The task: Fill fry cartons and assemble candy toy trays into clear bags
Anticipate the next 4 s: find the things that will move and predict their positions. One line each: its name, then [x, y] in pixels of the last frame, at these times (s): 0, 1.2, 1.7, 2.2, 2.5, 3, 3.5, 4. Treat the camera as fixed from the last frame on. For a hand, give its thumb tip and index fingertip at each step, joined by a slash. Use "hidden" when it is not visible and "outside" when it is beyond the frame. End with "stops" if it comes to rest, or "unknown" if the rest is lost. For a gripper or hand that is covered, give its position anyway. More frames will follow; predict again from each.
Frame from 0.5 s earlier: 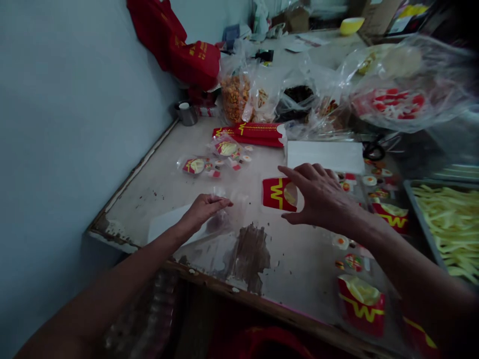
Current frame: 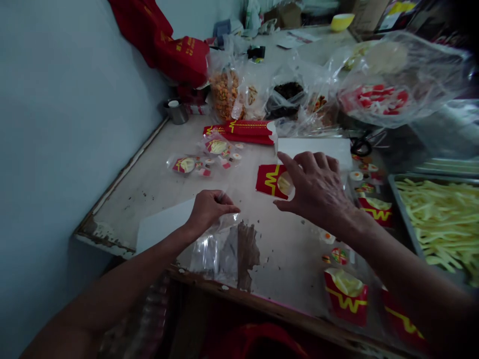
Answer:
candy tray with red fry carton: [284, 182] [270, 217] [244, 238] [233, 240] [229, 241] [227, 238] [231, 235] [223, 234]
clear plastic bag: [216, 244] [219, 237] [210, 244] [228, 244] [227, 245] [227, 242] [231, 240] [225, 239]
left hand: [242, 210]/[231, 208] [241, 211]/[235, 198] [229, 222]/[233, 218] [214, 241]/[214, 220] [213, 227]/[214, 220] [207, 228]/[208, 229] [215, 227]/[216, 229] [230, 242]/[232, 242]
right hand: [275, 197]/[280, 153] [268, 232]/[257, 196] [236, 260]/[233, 219] [243, 270]/[250, 234] [241, 271]/[246, 244] [240, 272]/[246, 239] [244, 269]/[249, 243] [236, 267]/[242, 230]

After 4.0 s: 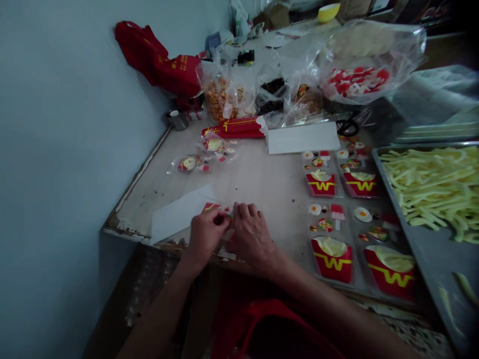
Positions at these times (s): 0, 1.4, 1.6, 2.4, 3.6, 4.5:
candy tray with red fry carton: [223, 217] [193, 163] stops
candy tray with red fry carton: [319, 175] [319, 175] [319, 175] [295, 180] [276, 177] [256, 191]
clear plastic bag: [225, 221] [193, 163] stops
clear plastic bag: hidden [187, 212] [194, 208] [223, 205] [233, 219] [209, 213]
left hand: [225, 218]/[227, 219] [200, 192]/[195, 190] [201, 189]/[197, 189] [234, 181]/[233, 186] [247, 194]/[243, 189] [222, 194]/[226, 188]
right hand: [231, 238]/[235, 209] [206, 177]/[209, 171] [261, 199]/[262, 197] [303, 189]/[275, 170] [268, 190]/[259, 157] [248, 206]/[241, 171]

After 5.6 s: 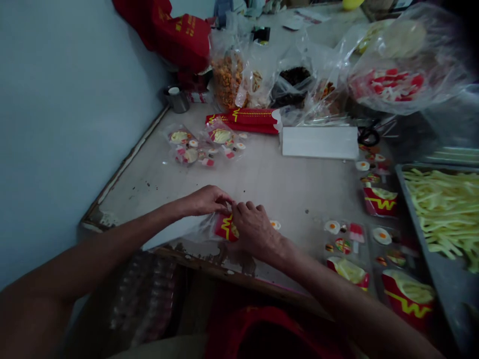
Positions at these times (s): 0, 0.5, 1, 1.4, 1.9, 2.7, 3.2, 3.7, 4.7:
candy tray with red fry carton: [241, 227] [242, 230] [240, 230] [229, 221] [225, 218] [264, 181] stops
candy tray with red fry carton: [347, 259] [347, 259] [347, 259] [347, 259] [347, 259] [347, 259] [335, 263] [308, 245] [323, 206]
clear plastic bag: [210, 227] [238, 233] [240, 233] [230, 223] [228, 220] [264, 181] stops
clear plastic bag: hidden hidden hidden hidden hidden [192, 212] [196, 211] [203, 207] [222, 216]
left hand: [229, 212]/[237, 207] [217, 229]/[221, 217] [225, 219]/[225, 220] [239, 235]/[243, 237] [256, 249]/[264, 250] [200, 189]/[193, 192] [207, 189]/[207, 189] [223, 194]/[218, 196] [251, 190]/[246, 189]
right hand: [225, 244]/[230, 212] [262, 257]/[265, 226] [255, 258]/[262, 231] [250, 251]/[258, 216] unknown

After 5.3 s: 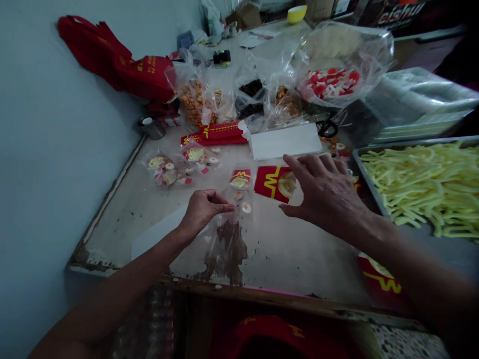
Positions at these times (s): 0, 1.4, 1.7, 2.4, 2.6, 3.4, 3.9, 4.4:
candy tray with red fry carton: [289, 185] [299, 203] [301, 201] [289, 207] [281, 210] [264, 237] [261, 226] [259, 240]
clear plastic bag: [219, 239] [210, 246] [220, 253] [225, 250] [224, 246] [218, 245] [207, 250] [206, 251]
left hand: [237, 208]/[227, 206] [231, 218]/[224, 218] [240, 227]/[230, 222] [250, 233]/[243, 223] [246, 229]/[242, 215] [230, 237]/[236, 223] [216, 249]/[225, 239] [217, 243]/[225, 233]
right hand: [283, 201]/[285, 156] [290, 219]/[299, 175] [292, 218]/[300, 173] [286, 220]/[286, 184] [280, 223]/[276, 186] [267, 249]/[248, 216] [258, 243]/[250, 205] [259, 258]/[248, 217]

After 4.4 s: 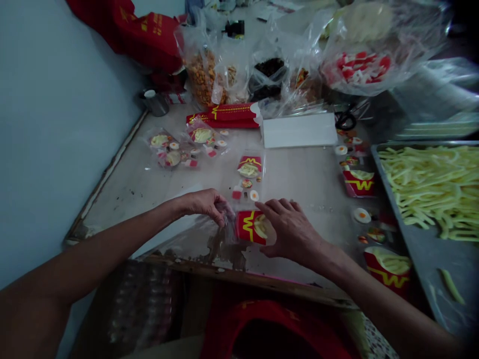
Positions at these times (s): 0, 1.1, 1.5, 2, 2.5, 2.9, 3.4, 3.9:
candy tray with red fry carton: [266, 228] [233, 241] [238, 237] [242, 233] [217, 226] [229, 176] [244, 184] [244, 185]
clear plastic bag: [210, 234] [226, 246] [235, 242] [246, 236] [222, 228] [232, 178] [244, 184] [244, 185]
left hand: [224, 228]/[232, 218] [210, 245]/[213, 227] [213, 230]/[216, 231] [235, 230]/[238, 230] [242, 239]/[249, 244] [221, 213]/[224, 211] [190, 194]/[184, 192] [191, 187]/[191, 188]
right hand: [265, 245]/[257, 204] [236, 263]/[242, 225] [244, 259]/[252, 232] [270, 255]/[275, 228] [248, 239]/[255, 248] [268, 196]/[273, 200] [246, 176]/[252, 177] [340, 195]/[341, 194]

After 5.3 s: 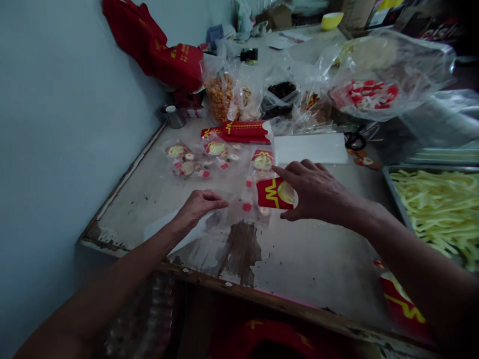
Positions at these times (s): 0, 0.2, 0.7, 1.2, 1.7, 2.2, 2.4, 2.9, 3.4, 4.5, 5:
candy tray with red fry carton: [287, 194] [287, 188] [291, 192] [283, 199] [275, 197] [272, 223] [271, 237] [270, 242] [270, 266] [259, 252] [266, 253]
clear plastic bag: [210, 227] [217, 236] [216, 233] [232, 243] [225, 238] [222, 236] [221, 242] [223, 249] [241, 261] [260, 262] [270, 262]
left hand: [229, 204]/[225, 204] [236, 208]/[227, 207] [240, 209]/[233, 206] [254, 224]/[247, 207] [245, 215]/[236, 195] [245, 212]/[237, 199] [244, 221]/[240, 209] [246, 234]/[257, 214] [264, 254]/[281, 241] [242, 242]/[240, 244] [267, 258]/[268, 261]
right hand: [279, 213]/[271, 169] [275, 210]/[273, 162] [280, 208]/[282, 164] [277, 211]/[278, 173] [268, 212]/[270, 173] [272, 242]/[261, 204] [270, 257]/[260, 216] [264, 260]/[260, 220] [262, 287]/[262, 238] [277, 285]/[283, 253] [274, 284]/[282, 257]

